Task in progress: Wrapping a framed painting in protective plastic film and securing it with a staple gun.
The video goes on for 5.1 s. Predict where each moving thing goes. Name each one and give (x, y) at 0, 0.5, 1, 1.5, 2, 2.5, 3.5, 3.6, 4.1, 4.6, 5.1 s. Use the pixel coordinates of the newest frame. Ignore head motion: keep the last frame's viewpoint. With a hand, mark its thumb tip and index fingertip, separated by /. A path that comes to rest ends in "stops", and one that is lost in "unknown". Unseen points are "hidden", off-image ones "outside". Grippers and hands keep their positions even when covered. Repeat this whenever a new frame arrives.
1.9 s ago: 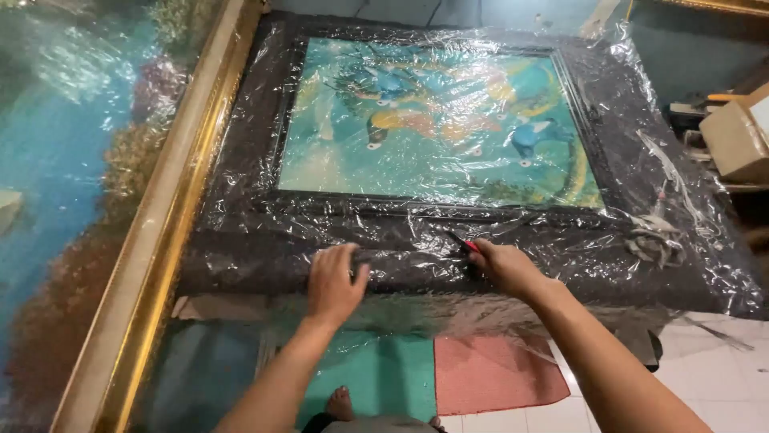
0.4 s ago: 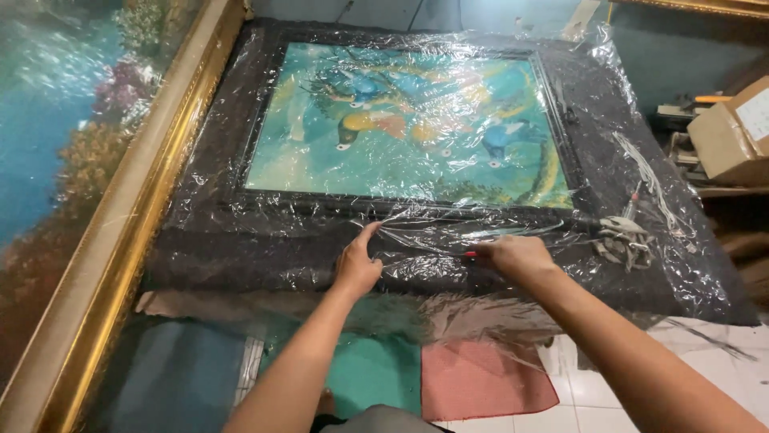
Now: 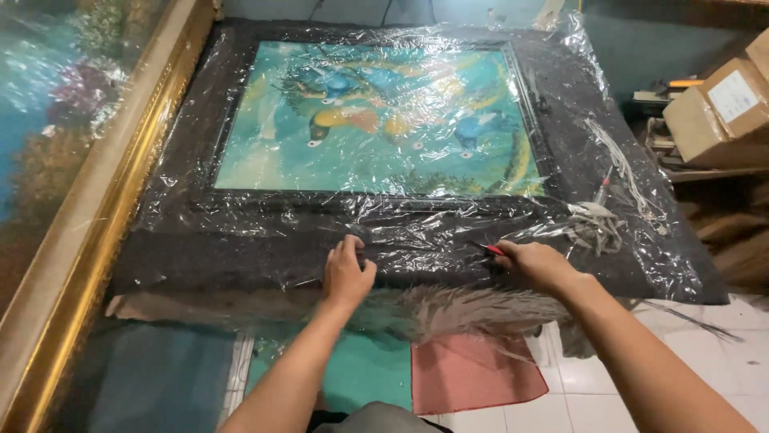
clear plastic film sheet: (408, 156) (418, 154) (420, 149) (426, 149) (455, 155) (459, 154) (457, 149) (457, 149) (494, 152) stops
red utility knife: (493, 250) (495, 250) (486, 250) (547, 253) (599, 256) (597, 255) (661, 267) (673, 268) (675, 260) (688, 264) (649, 271)
left hand: (365, 263)/(361, 248) (457, 268)/(451, 268) (462, 263)/(467, 233) (456, 268)/(463, 222) (551, 285)/(520, 267) (548, 271)/(541, 258) (548, 275)/(550, 241) (557, 270)/(549, 252) (652, 290)/(623, 274) (629, 285)/(632, 262) (627, 282)/(631, 252)
right hand: (495, 260)/(496, 251) (500, 261)/(501, 258) (494, 255)/(496, 252) (558, 258)/(557, 252) (597, 265)/(592, 261) (600, 265)/(591, 262) (669, 273)/(656, 268) (673, 276)/(658, 271) (667, 269)/(665, 272) (689, 273)/(678, 264) (662, 281)/(653, 273)

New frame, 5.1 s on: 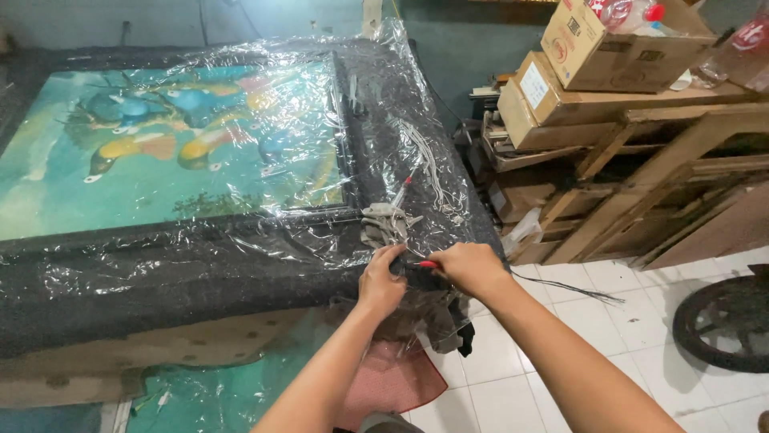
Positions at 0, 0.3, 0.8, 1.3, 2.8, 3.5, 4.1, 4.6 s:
red utility knife: (427, 263) (495, 264) (510, 258) (515, 252) (513, 259) (473, 258) (443, 258) (427, 247)
left hand: (400, 279)/(406, 248) (405, 284)/(407, 249) (439, 286)/(423, 277) (440, 278)/(454, 257) (453, 277)/(456, 245) (429, 295)/(435, 284) (393, 320)/(397, 305) (379, 285)/(379, 270)
right hand: (435, 272)/(433, 264) (501, 272)/(499, 266) (479, 264)/(493, 264) (488, 257)/(502, 261) (490, 268)/(506, 269) (474, 207)/(470, 240) (433, 223)/(431, 243) (421, 208)/(412, 230)

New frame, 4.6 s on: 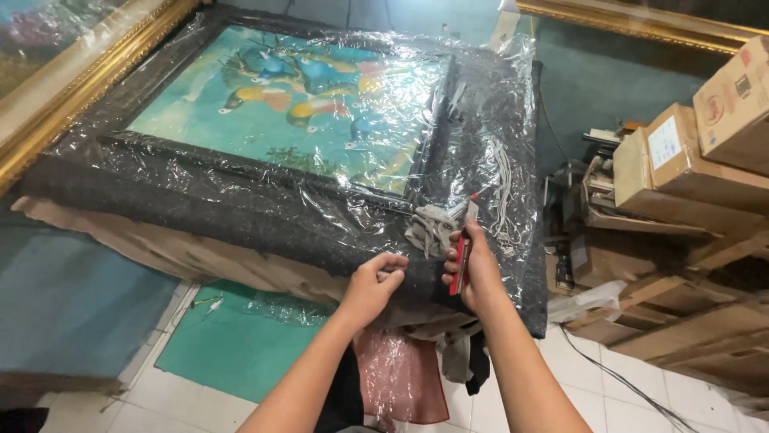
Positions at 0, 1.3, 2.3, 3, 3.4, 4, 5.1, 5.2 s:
black-framed bird painting: (306, 103) (306, 103) (287, 94) (298, 102) (294, 102) (310, 100) (235, 131) (235, 136)
clear plastic film sheet: (330, 126) (330, 126) (330, 126) (326, 132) (325, 130) (342, 125) (266, 150) (265, 154)
red utility knife: (460, 259) (401, 171) (386, 164) (443, 161) (440, 165) (386, 185) (133, 267) (138, 269)
left hand: (400, 275)/(407, 262) (280, 150)/(267, 132) (190, 148)/(187, 151) (263, 158)/(270, 170) (239, 138)/(235, 167) (208, 120)/(215, 134) (86, 199)/(66, 189) (85, 205)/(67, 192)
right hand: (467, 219)/(451, 237) (392, 179)/(400, 169) (376, 167)/(380, 167) (424, 172)/(439, 178) (411, 178)/(427, 190) (355, 188)/(365, 207) (99, 278)/(121, 260) (123, 286)/(133, 275)

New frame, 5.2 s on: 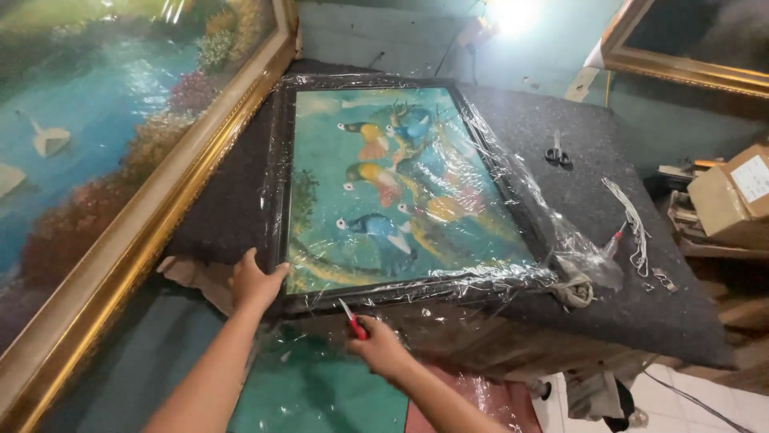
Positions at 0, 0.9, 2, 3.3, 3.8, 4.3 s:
black-framed bird painting: (392, 186) (413, 186) (418, 175) (407, 179) stops
clear plastic film sheet: (408, 202) (420, 201) (459, 201) (422, 211) stops
red utility knife: (356, 326) (709, 305) (682, 244) (572, 265) (540, 272) (539, 276)
bundle of grey-white rope: (572, 289) (662, 278) (592, 188) stops
left hand: (285, 263)/(253, 250) (520, 292)/(534, 265) (464, 276)/(467, 256) (316, 288)/(280, 273) (334, 292)/(281, 269) (336, 293)/(283, 271)
right hand: (349, 345)/(347, 333) (715, 277)/(711, 284) (655, 224)/(654, 247) (567, 272)/(568, 252) (532, 277)/(534, 255) (532, 284)/(532, 259)

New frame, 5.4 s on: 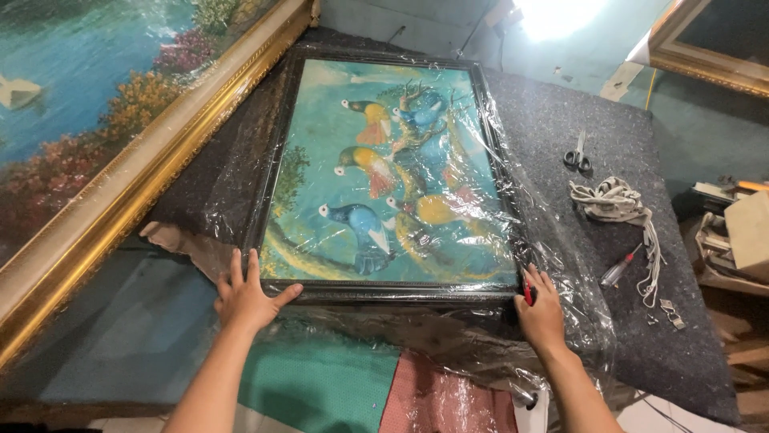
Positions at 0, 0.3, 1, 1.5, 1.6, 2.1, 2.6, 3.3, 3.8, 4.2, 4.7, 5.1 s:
clear plastic film sheet: (408, 202) (408, 202) (408, 202) (408, 202) (408, 202) (408, 202) (408, 202) (408, 202) (396, 204) (387, 206) stops
red utility knife: (527, 292) (527, 292) (528, 293) (528, 293) (528, 293) (528, 294) (529, 294) (528, 293) (524, 290) (524, 289) (534, 316) (594, 309)
left hand: (301, 283)/(252, 252) (300, 284)/(251, 250) (302, 283)/(251, 249) (302, 282)/(251, 249) (303, 282)/(252, 248) (302, 283)/(251, 248) (303, 283)/(251, 248) (191, 288)/(206, 299) (200, 319)/(215, 316) (180, 325)/(151, 335) (170, 313)/(162, 300) (161, 312)/(152, 298)
right hand: (521, 301)/(524, 272) (518, 296)/(525, 268) (519, 296)/(525, 268) (519, 297)/(526, 269) (520, 297)/(526, 268) (520, 297)/(526, 269) (520, 296)/(526, 269) (519, 295)/(523, 268) (513, 294)/(518, 267) (513, 294)/(521, 267) (526, 322)/(553, 298) (584, 318)/(584, 312)

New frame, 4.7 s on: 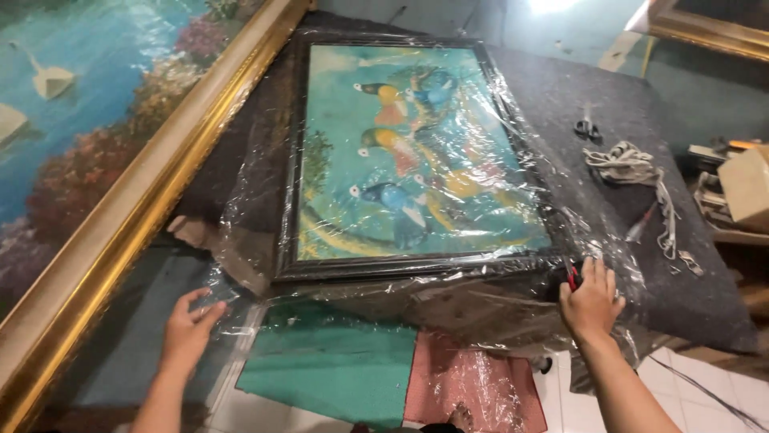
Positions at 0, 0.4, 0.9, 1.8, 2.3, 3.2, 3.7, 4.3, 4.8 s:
clear plastic film sheet: (415, 186) (412, 185) (420, 188) (397, 190) (398, 191) (417, 186) (424, 188) stops
red utility knife: (572, 278) (627, 266) (382, 256) (215, 323) (244, 321) (454, 317) (464, 320) (429, 338) (559, 323)
left hand: (222, 305)/(210, 293) (214, 304)/(199, 292) (210, 326)/(214, 300) (204, 337)/(206, 297) (193, 343)/(193, 293) (330, 345)/(320, 336) (417, 325)/(415, 317) (410, 351)/(386, 343) (417, 360)/(412, 341)
right hand: (566, 283)/(589, 259) (619, 275)/(616, 270) (376, 269)/(379, 252) (219, 329)/(239, 322) (249, 322)/(267, 318) (453, 324)/(456, 318) (462, 327)/(460, 318) (435, 346)/(443, 344) (563, 331)/(563, 322)

